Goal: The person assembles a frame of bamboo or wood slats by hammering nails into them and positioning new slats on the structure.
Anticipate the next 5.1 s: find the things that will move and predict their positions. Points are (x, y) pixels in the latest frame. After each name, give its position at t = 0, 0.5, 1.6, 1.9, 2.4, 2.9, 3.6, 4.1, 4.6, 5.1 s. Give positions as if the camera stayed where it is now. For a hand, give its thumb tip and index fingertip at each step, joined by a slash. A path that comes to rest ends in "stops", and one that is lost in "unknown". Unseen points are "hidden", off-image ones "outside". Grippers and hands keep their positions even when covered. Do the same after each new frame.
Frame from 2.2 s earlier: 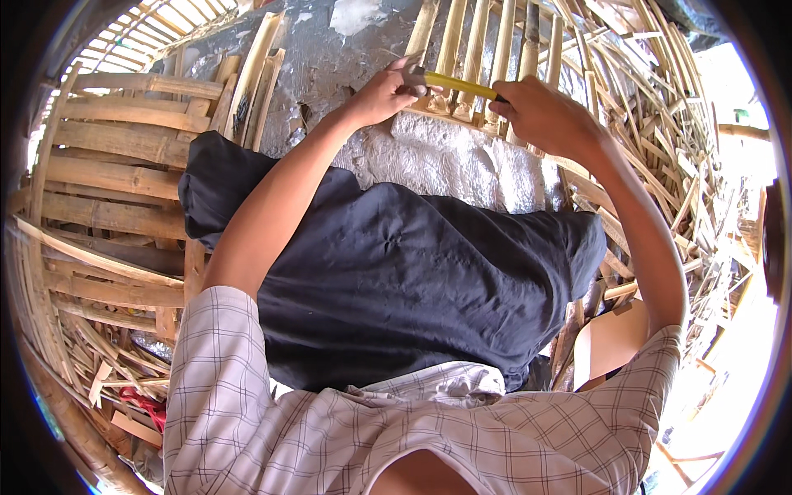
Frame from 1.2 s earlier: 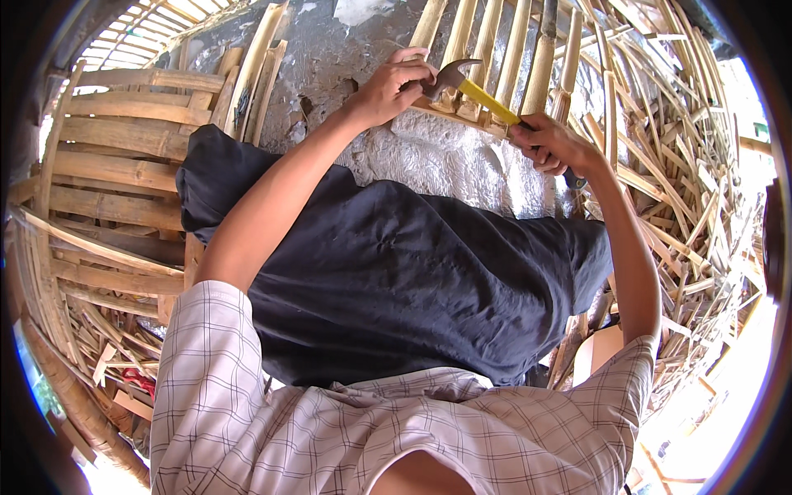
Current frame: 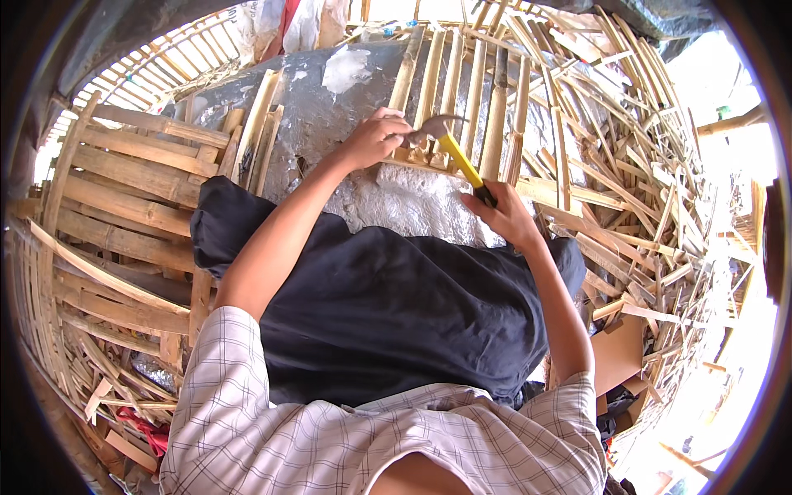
claw hammer with yellow and black handle: (464, 165) (454, 209) (451, 157) (439, 135) (451, 143) (431, 92) (454, 112) (454, 156) (455, 147) (433, 207)
left hand: (398, 139)/(413, 135) (435, 108)/(429, 83) (423, 131)/(432, 115) (426, 118)/(432, 101) (418, 117)/(420, 99) (405, 116)/(409, 99) (428, 116)/(428, 105) (423, 118)/(432, 104) (416, 119)/(424, 103) (431, 120)/(437, 102)
right hand: (464, 198)/(486, 207) (456, 240)/(467, 246) (477, 183)/(484, 174) (463, 163)/(470, 153) (479, 155)/(489, 155) (458, 127)/(462, 122) (478, 152)/(486, 152) (481, 175)/(486, 174) (485, 166)/(492, 161) (445, 235)/(454, 230)

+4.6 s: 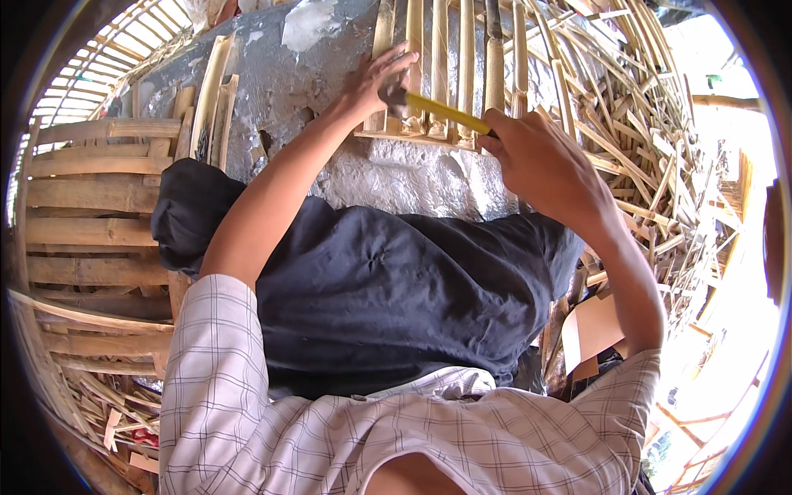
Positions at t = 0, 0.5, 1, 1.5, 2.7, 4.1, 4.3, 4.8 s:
claw hammer with yellow and black handle: (455, 115) (426, 178) (448, 173) (444, 134) (443, 133) (443, 151) (444, 149) (427, 157)
left hand: (400, 73)/(409, 55) (418, 75)/(424, 54) (415, 81)/(427, 58) (425, 82)/(427, 52) (433, 91)/(431, 57) (428, 89)/(426, 62) (437, 70)/(428, 55) (424, 65)/(417, 38)
right hand: (492, 140)/(500, 134) (441, 210)/(450, 203) (477, 189)/(475, 190) (460, 164)/(458, 159) (470, 160)/(482, 155) (454, 181)/(465, 183) (456, 175)/(463, 177) (438, 177)/(443, 184)

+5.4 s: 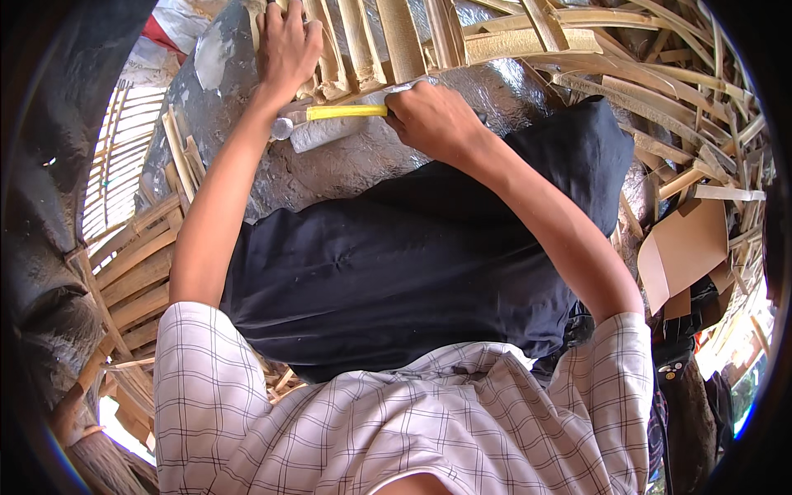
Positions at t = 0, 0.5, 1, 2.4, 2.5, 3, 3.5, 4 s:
claw hammer with yellow and black handle: (353, 111) (351, 126) (344, 123) (377, 161) (356, 168) (362, 162) (349, 179) (350, 168)
left hand: (304, 32)/(302, 33) (303, 32)/(299, 19) (305, 31)/(300, 20) (340, 48)/(328, 20) stops
right hand: (396, 117)/(406, 119) (390, 119)/(391, 118) (382, 126)/(387, 122) (408, 207)/(399, 177) (396, 208)/(386, 181) (399, 190)/(406, 175) (376, 207)/(391, 192) (380, 198)/(390, 183)

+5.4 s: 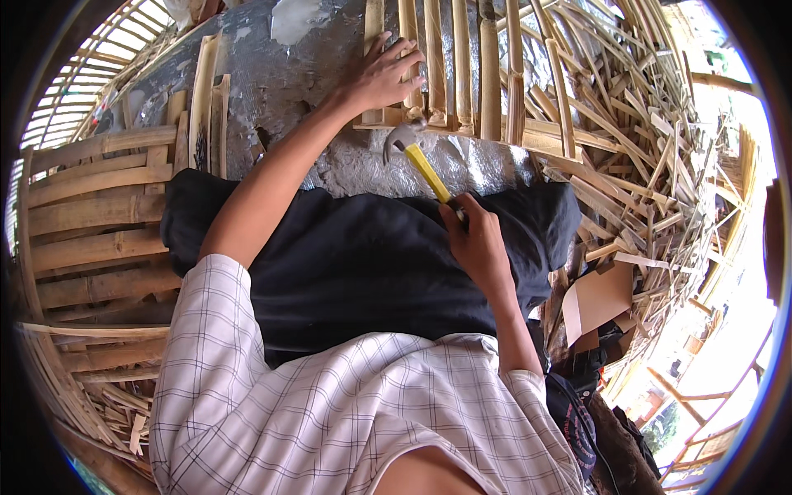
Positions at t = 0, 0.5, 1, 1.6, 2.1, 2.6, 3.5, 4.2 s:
claw hammer with yellow and black handle: (432, 177) (466, 161) (461, 136) (447, 135) (448, 124) (451, 119) (433, 121) (450, 120)
left hand: (419, 78)/(414, 55) (416, 74)/(413, 51) (412, 84)/(417, 45) (420, 79)/(417, 42) (410, 78)/(416, 43) (411, 75)/(411, 38) (412, 66)/(420, 38) (403, 71)/(417, 41)
right hand: (442, 214)/(453, 214) (471, 200)/(474, 209) (478, 178)/(483, 170) (481, 165)/(489, 156) (483, 160)/(490, 145) (475, 159)/(489, 150) (475, 154)/(480, 137) (487, 151)/(496, 152)

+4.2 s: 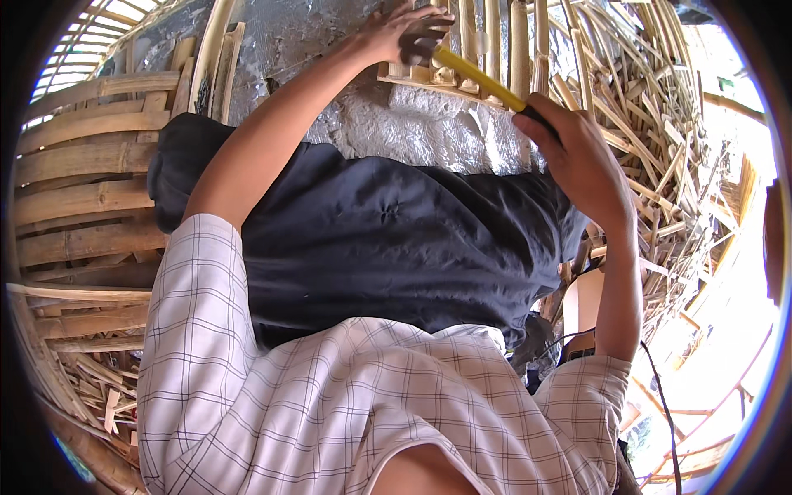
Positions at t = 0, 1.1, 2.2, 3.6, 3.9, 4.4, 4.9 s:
claw hammer with yellow and black handle: (486, 83) (466, 100) (481, 103) (473, 112) (477, 119) (530, 126) (492, 122)
left hand: (430, 40)/(448, 13) (446, 45)/(444, 19) (443, 52)/(441, 4) (442, 45)/(439, 3) (444, 49)/(440, 4) (450, 49)/(444, 4) (451, 49)/(443, 5)
right hand: (523, 119)/(530, 123) (514, 124)/(500, 106) (499, 130)/(510, 133) (473, 135)/(480, 144) (475, 127)/(482, 134) (512, 150)/(506, 161) (489, 152)/(490, 158)

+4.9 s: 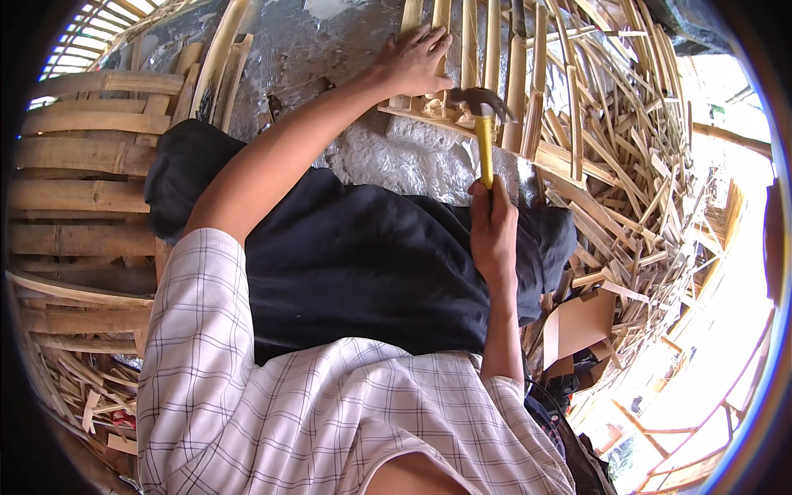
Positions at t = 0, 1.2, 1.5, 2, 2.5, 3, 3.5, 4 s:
claw hammer with yellow and black handle: (485, 157) (492, 156) (485, 149) (517, 138) (506, 130) (510, 174) (462, 143) (512, 166)
right hand: (481, 186)/(481, 192) (484, 188)/(496, 183) (493, 181)/(505, 173) (495, 168)/(507, 160) (502, 170)/(509, 170) (486, 183)/(496, 182) (470, 180)/(478, 182) (492, 181)/(500, 182)

